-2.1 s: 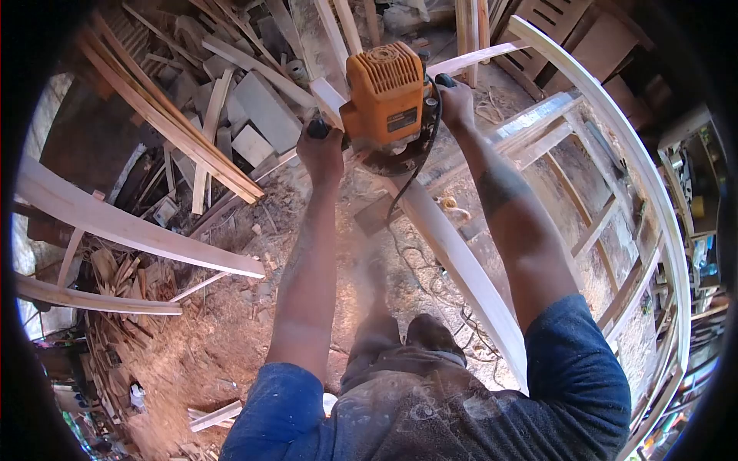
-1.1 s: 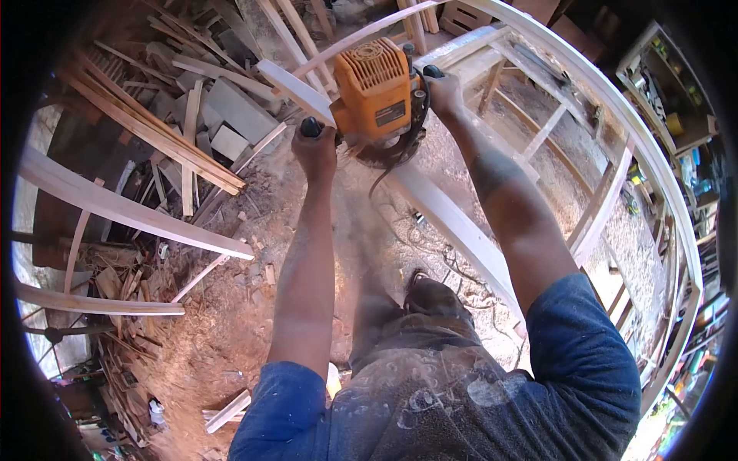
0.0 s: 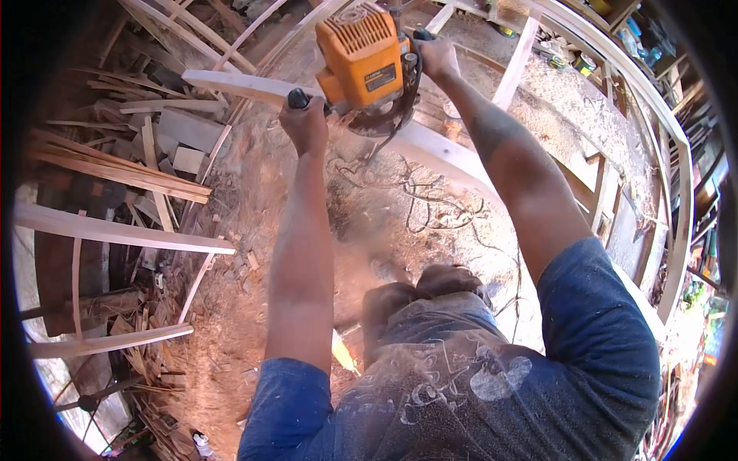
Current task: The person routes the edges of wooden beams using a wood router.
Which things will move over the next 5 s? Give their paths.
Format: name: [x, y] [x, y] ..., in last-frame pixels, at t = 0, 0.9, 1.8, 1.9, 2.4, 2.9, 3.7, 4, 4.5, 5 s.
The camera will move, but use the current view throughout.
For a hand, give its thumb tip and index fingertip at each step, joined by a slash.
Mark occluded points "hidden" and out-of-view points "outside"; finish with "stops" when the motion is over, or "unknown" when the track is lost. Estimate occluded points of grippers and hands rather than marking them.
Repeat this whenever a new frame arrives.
orange wood router: [364, 67] [584, 189] [652, 271] [659, 281] [672, 307] [676, 321] [676, 325] [678, 327] [687, 295] [698, 247]
left hand: [315, 96]/[314, 97] [563, 223]/[557, 219] [646, 302]/[643, 300] [649, 309]/[647, 307] [664, 331]/[662, 330] [666, 339]/[665, 338] [667, 343]/[667, 342] [667, 344]/[663, 337] [675, 306]/[673, 301] [691, 254]/[690, 247]
right hand: [405, 47]/[413, 44] [606, 162]/[601, 156] [659, 247]/[660, 241] [667, 265]/[667, 255] [682, 289]/[677, 280] [689, 305]/[685, 300] [687, 308]/[686, 300] [689, 314]/[689, 309] [698, 280]/[698, 275] [704, 236]/[704, 233]

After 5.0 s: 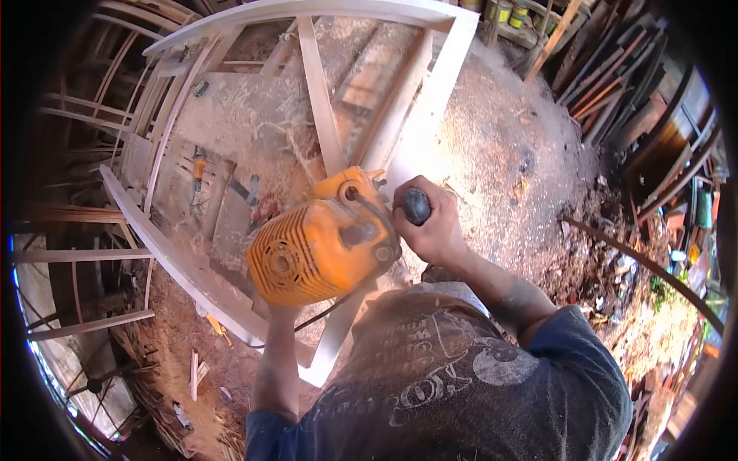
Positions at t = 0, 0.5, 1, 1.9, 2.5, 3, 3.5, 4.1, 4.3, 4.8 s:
orange wood router: [329, 244] [423, 44] outside outside [413, 277] outside [171, 415] [119, 364] [108, 348] [88, 251]
left hand: [279, 261]/[267, 248] [366, 60]/[362, 58] [402, 3]/[400, 2] outside [327, 385]/[301, 398] outside [182, 427]/[174, 430] [125, 368]/[120, 368] [110, 348]/[106, 347] [89, 256]/[86, 254]
right hand: [401, 208]/[400, 200] [477, 37]/[477, 35] outside outside [466, 153]/[442, 112] [283, 416]/[269, 396] [158, 383]/[154, 374] [112, 338]/[112, 332] [103, 321]/[103, 316] [85, 235]/[87, 231]

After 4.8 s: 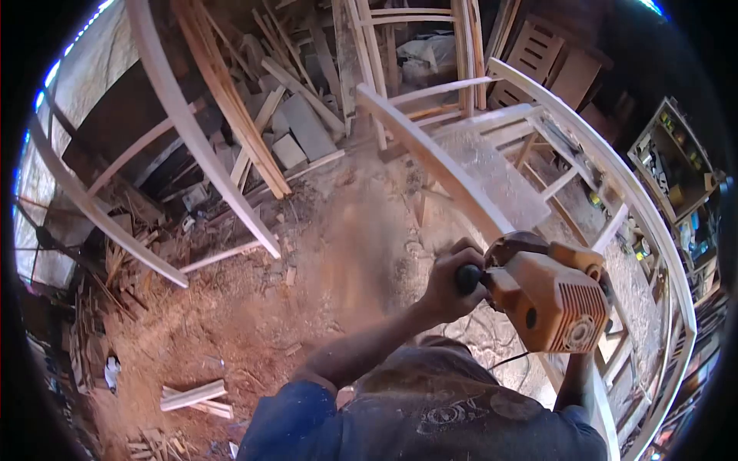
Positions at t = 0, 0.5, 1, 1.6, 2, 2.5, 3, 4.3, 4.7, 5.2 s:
orange wood router: [547, 296] [436, 104] [372, 64] [361, 64] [361, 64] [363, 66] [366, 67] [379, 74] [382, 77] [387, 81]
left hand: [481, 283]/[484, 269] [395, 117]/[391, 111] [349, 74]/[347, 72] [341, 70]/[341, 70] [342, 71]/[340, 72] [344, 72]/[342, 73] [345, 76]/[344, 76] [356, 83]/[354, 84] [360, 83]/[357, 85] [365, 87]/[362, 89]
right hand: [576, 262]/[575, 257] [463, 90]/[463, 93] [391, 54]/[393, 58] [382, 57]/[382, 61] [382, 59]/[384, 61] [382, 59]/[384, 60] [386, 61]/[388, 62] [399, 66]/[401, 68] [403, 71]/[405, 72] [408, 77]/[411, 77]

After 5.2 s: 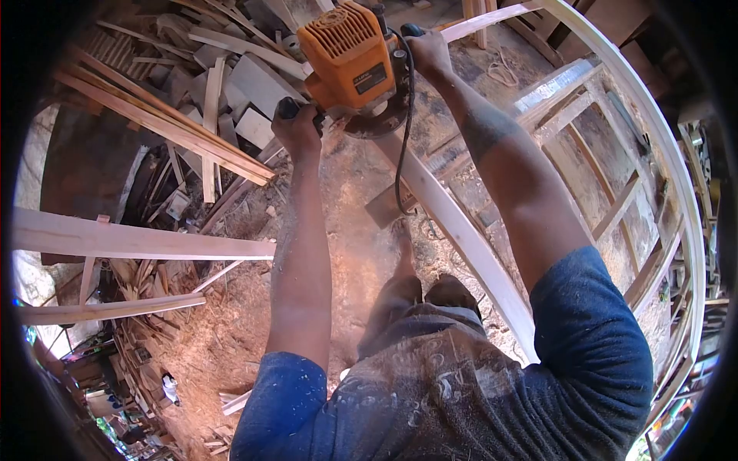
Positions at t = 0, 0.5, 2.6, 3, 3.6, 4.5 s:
orange wood router: [354, 67] [381, 93] [518, 267] [541, 307] [557, 348] [584, 408]
left hand: [310, 105]/[305, 111] [335, 133]/[327, 136] [471, 298]/[464, 295] [495, 337]/[492, 337] [519, 376]/[514, 376] [553, 432]/[549, 432]
right hand: [397, 43]/[403, 39] [428, 66]/[434, 60] [562, 226]/[568, 217] [582, 273]/[589, 259] [602, 313]/[604, 300] [618, 384]/[617, 378]

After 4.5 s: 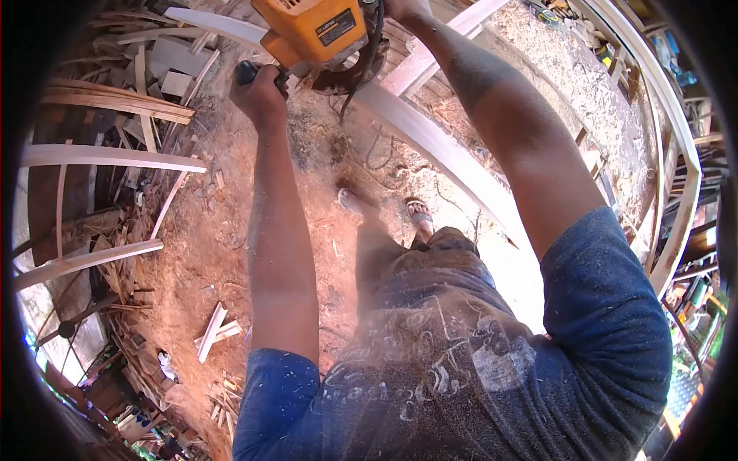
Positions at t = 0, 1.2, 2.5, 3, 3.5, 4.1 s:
orange wood router: [322, 31] [491, 136] [600, 282] [613, 318] [615, 331] [619, 358]
left hand: [270, 65]/[268, 69] [440, 174]/[433, 167] [566, 324]/[562, 325] [581, 347]/[578, 345] [595, 365]/[594, 363] [600, 377]/[599, 374]
right hand: outside [537, 87]/[537, 78] [624, 254]/[624, 233] [647, 292]/[646, 274] [643, 294]/[645, 278] [651, 335]/[651, 325]

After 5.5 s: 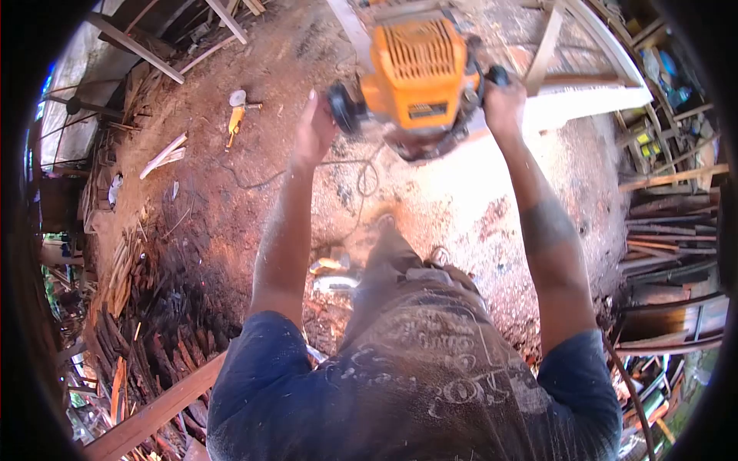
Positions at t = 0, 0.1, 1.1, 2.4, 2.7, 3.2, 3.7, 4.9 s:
orange wood router: [420, 85] [426, 87] [439, 102] [409, 84] [416, 83] [464, 71] [530, 65] [618, 74]
left hand: [330, 90]/[344, 92] [332, 87]/[341, 95] [361, 90]/[362, 88] [359, 94]/[358, 87] [363, 92]/[361, 82] [410, 70]/[411, 66] [479, 50]/[481, 46] [587, 46]/[587, 45]
right hand: [484, 89]/[484, 89] [487, 85]/[485, 84] [487, 80]/[487, 84] [477, 71]/[475, 62] [498, 76]/[501, 68] [531, 82]/[531, 83] [582, 91]/[579, 93] [644, 101]/[641, 102]

